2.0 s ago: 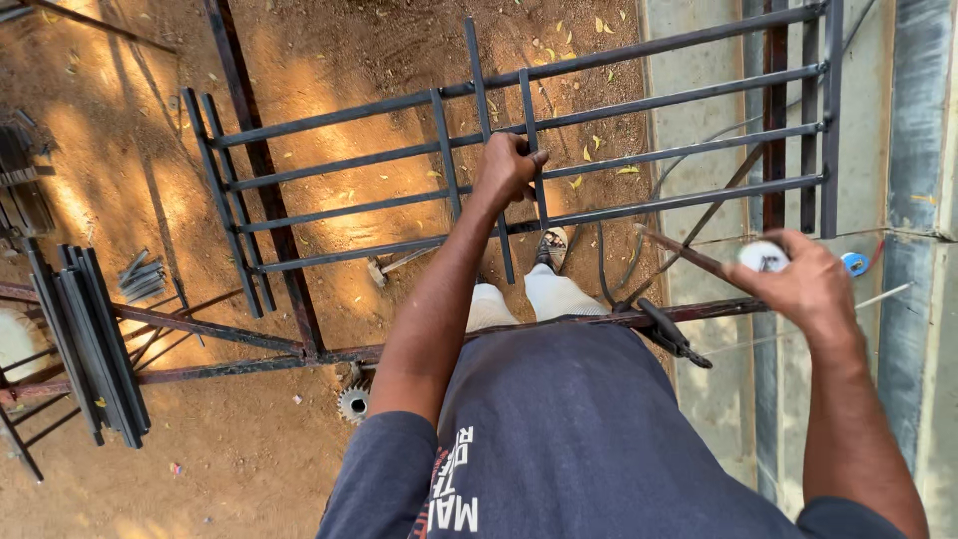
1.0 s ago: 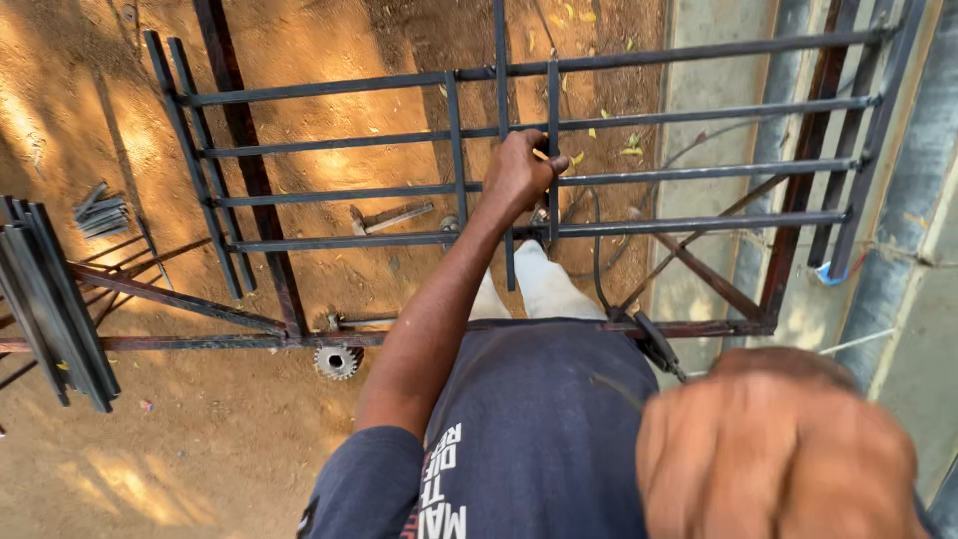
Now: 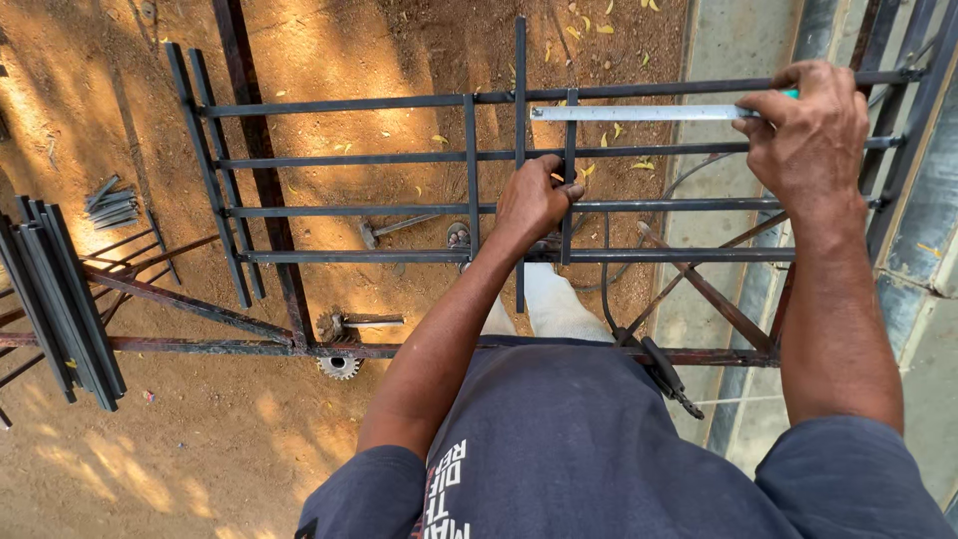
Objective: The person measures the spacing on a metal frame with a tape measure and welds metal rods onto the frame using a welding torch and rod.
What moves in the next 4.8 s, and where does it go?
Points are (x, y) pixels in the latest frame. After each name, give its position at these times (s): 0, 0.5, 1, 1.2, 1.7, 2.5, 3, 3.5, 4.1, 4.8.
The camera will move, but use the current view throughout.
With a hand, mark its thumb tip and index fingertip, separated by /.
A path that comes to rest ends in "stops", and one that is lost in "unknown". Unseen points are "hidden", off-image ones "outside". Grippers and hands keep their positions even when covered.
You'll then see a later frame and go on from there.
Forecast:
white and green tape measure: (783, 103) (771, 95) (808, 185) (763, 236) (726, 235) (787, 268) (761, 315) (747, 329) (747, 326) (771, 346)
short dark square metal bar: (569, 177) (569, 176) (569, 170) (566, 171) (562, 164) (546, 169) (536, 163) stops
left hand: (580, 190)/(569, 180) (580, 190)/(569, 183) (575, 190)/(567, 184) (576, 186)/(565, 175) (573, 183)/(562, 173) (554, 179)/(547, 177) (541, 172)/(537, 168) (546, 169)/(541, 167) stops
right hand: (745, 122)/(748, 115) (740, 121)/(738, 105) (770, 208)/(767, 201) (734, 248)/(734, 245) (697, 249)/(693, 243) (777, 251)/(791, 239) (754, 310)/(765, 290) (752, 323)/(763, 299) (747, 317)/(769, 294) (592, 374)/(591, 375)

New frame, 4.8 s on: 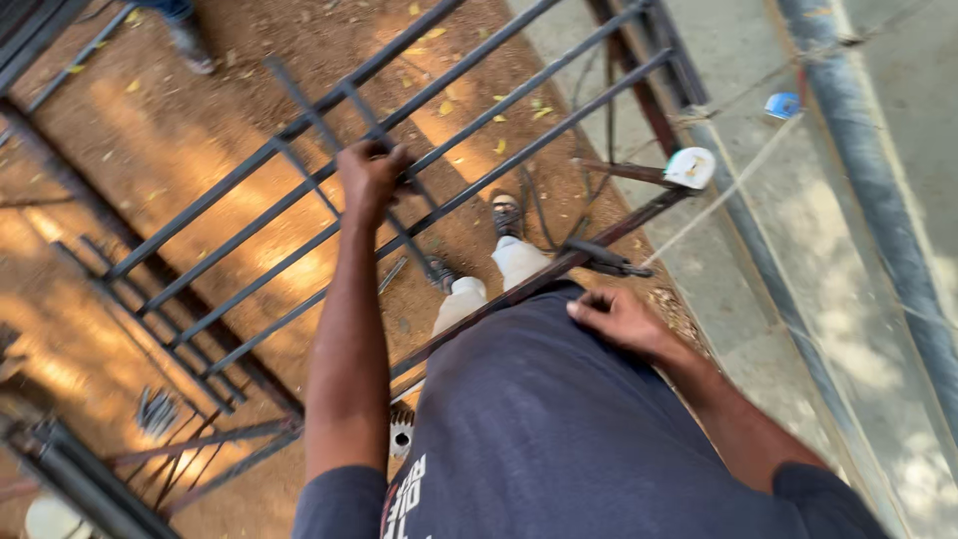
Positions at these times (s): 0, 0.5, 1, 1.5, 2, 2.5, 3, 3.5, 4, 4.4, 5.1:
black welding electrode holder with rod: (602, 258) (607, 260) (707, 291) (559, 219) (529, 218) (517, 224) (512, 225) (524, 210) (528, 208) (529, 204) (529, 200)
short dark square metal bar: (392, 150) (406, 140) (411, 134) (411, 135) (408, 137) (410, 135) (411, 134) (411, 133) (413, 136) stops
left hand: (402, 146)/(401, 150) (415, 137)/(413, 147) (421, 134)/(412, 133) (417, 134)/(409, 135) (414, 136)/(410, 137) (416, 135)/(406, 134) (418, 137)/(412, 135) (418, 135)/(415, 141) (415, 138)/(403, 130) (415, 138)/(408, 135) (411, 141)/(407, 139)
right hand: (578, 307)/(583, 309) (602, 231)/(611, 239) (714, 268)/(757, 244) (530, 244)/(581, 147) (508, 254)/(550, 151) (506, 254)/(541, 150) (505, 252)/(537, 147) (506, 246)/(549, 138) (506, 244)/(546, 143) stops

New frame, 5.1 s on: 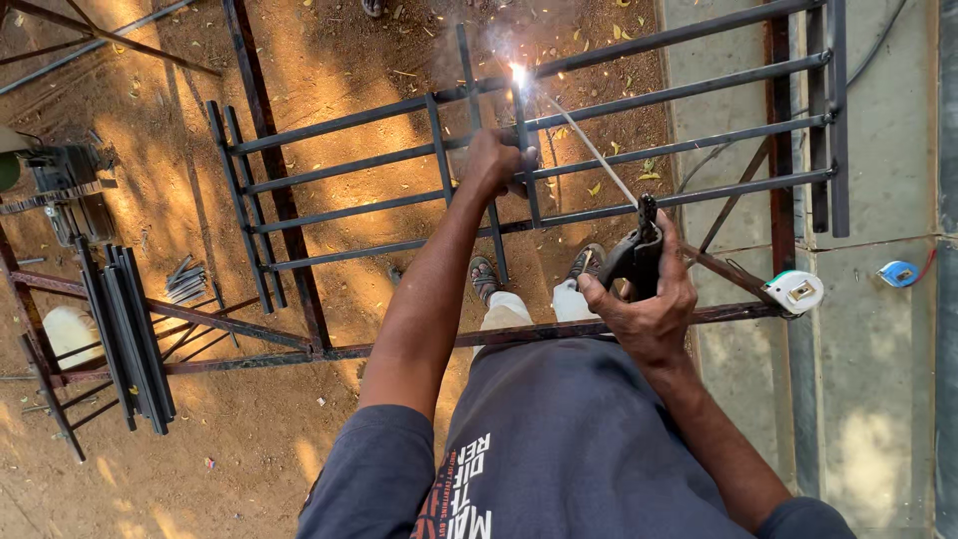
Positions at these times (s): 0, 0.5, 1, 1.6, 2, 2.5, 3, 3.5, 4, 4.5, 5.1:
black welding electrode holder with rod: (639, 253) (638, 253) (641, 249) (629, 351) (519, 437) (501, 442) (501, 433) (495, 434) (494, 431) (491, 432) (478, 439)
left hand: (529, 154)/(525, 150) (529, 153)/(523, 151) (530, 153)/(521, 151) (532, 147)/(518, 155) (534, 146)/(511, 156) (540, 144)/(522, 144) (542, 142)/(523, 136) (540, 143)/(523, 141) (544, 135)/(522, 131) stops
right hand: (583, 278)/(656, 210) (584, 278)/(652, 213) (589, 279)/(655, 211) (562, 358)/(661, 319) (475, 426)/(542, 418) (471, 438)/(519, 422) (469, 434)/(522, 414) (467, 433)/(514, 417) (466, 431)/(516, 415) (464, 434)/(514, 415) (458, 438)/(496, 423)

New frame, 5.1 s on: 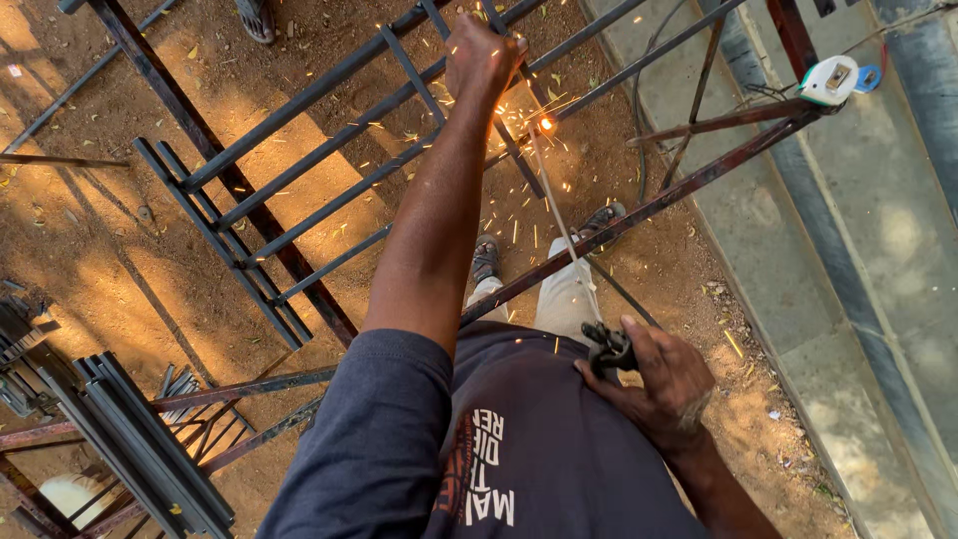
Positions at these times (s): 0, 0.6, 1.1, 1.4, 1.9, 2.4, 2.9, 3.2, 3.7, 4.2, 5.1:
black welding electrode holder with rod: (609, 350) (605, 347) (596, 344) (596, 341) (595, 339) (595, 340) (595, 340) (596, 338) (670, 356) (857, 289) (810, 104)
left hand: (521, 38)/(490, 42) (527, 41)/(488, 23) (528, 32)/(507, 40) (531, 37)/(505, 33) (512, 24)/(499, 25) (515, 15)/(499, 27) outside/(501, 21) outside/(499, 29) (519, 29)/(496, 26) (519, 50)/(491, 56) (490, 64)/(481, 58)
right hand: (580, 366)/(628, 318) (579, 369)/(615, 321) (582, 366)/(598, 327) (580, 365)/(598, 323) (579, 359)/(599, 318) (579, 364)/(599, 320) (577, 360)/(601, 316) (579, 359)/(605, 312) (629, 366)/(675, 321) (933, 281)/(855, 257) (848, 78)/(831, 49)

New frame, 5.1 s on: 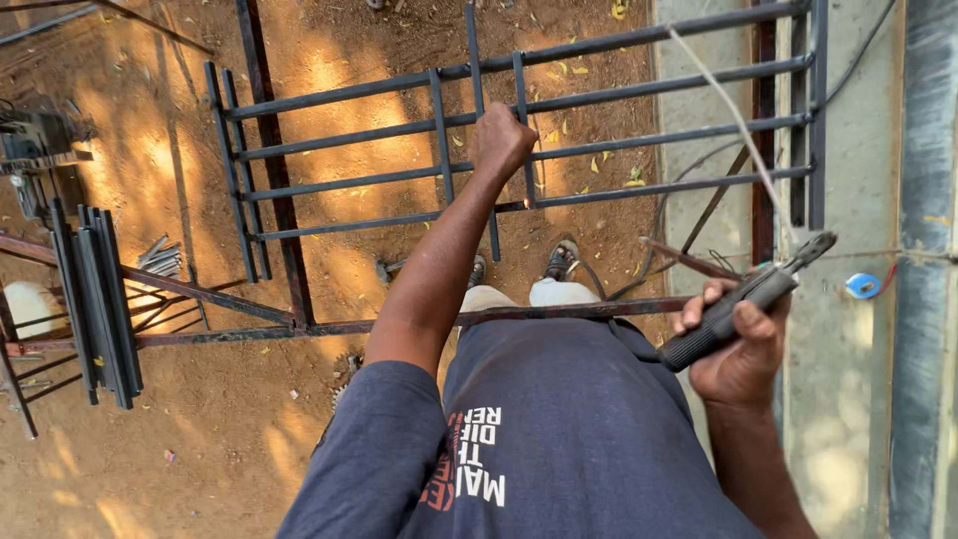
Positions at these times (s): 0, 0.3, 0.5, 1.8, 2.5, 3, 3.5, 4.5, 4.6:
white and green tape measure: (781, 290) (781, 290) (781, 290) (781, 290) (781, 290) (781, 290) (770, 270) (308, 250) (218, 297)
black welding electrode holder with rod: (741, 307) (740, 296) (733, 288) (650, 303) (618, 312) (599, 296) stops
short dark square metal bar: (524, 130) (526, 129) (528, 130) (563, 114) stops
left hand: (520, 135)/(514, 128) (536, 136)/(520, 131) (539, 134)/(522, 127) (299, 253)/(293, 248) (217, 240)/(213, 236) (145, 186)/(154, 183) (173, 125)/(200, 115) (153, 96)/(225, 90) (126, 97)/(206, 80)
right hand: (742, 310)/(752, 276) (745, 293)/(746, 247) (732, 285)/(735, 237) (634, 281)/(662, 293) (608, 296)/(621, 317) (562, 325)/(572, 332) (721, 277)/(785, 248) (295, 257)/(312, 214) (193, 314)/(188, 245)

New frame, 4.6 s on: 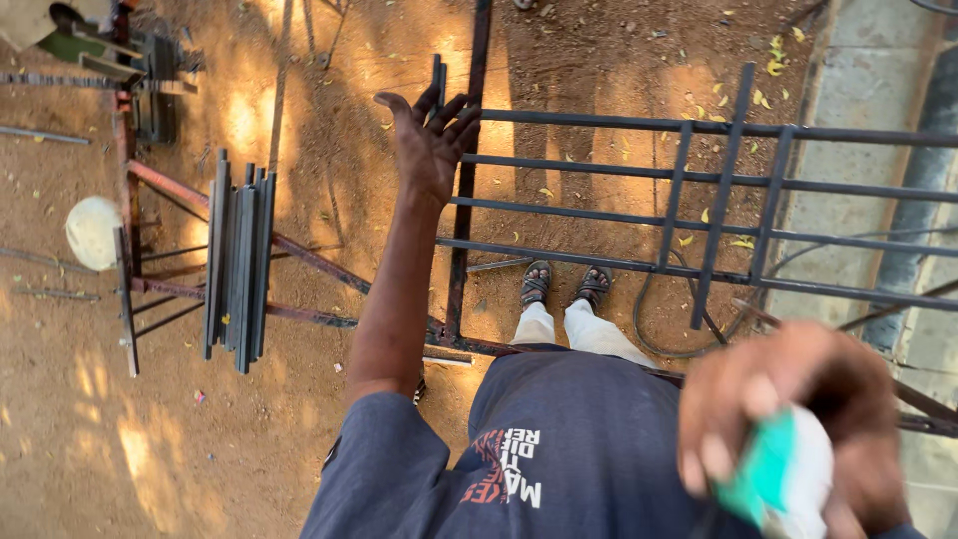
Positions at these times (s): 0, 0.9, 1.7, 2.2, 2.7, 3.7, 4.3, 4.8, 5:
white and green tape measure: (778, 467) (688, 408) (749, 130) (675, 116) (664, 111) (662, 105) (668, 113) (660, 102) (661, 102)
short dark square metal bar: hidden (504, 180) (504, 184) (505, 168) (507, 169) (528, 169) stops
left hand: (381, 99)/(434, 88) (510, 191)/(503, 189) (513, 177)/(505, 179) (509, 169)/(504, 175) (510, 169)/(503, 179) (531, 170)/(525, 180) stops
right hand: (853, 523)/(765, 410) (742, 469)/(715, 481) (723, 155)/(725, 140) (658, 140)/(661, 130) (645, 133)/(650, 123) (643, 128)/(647, 116) (651, 134)/(655, 128) (642, 125)/(646, 117) (642, 124)/(647, 115)

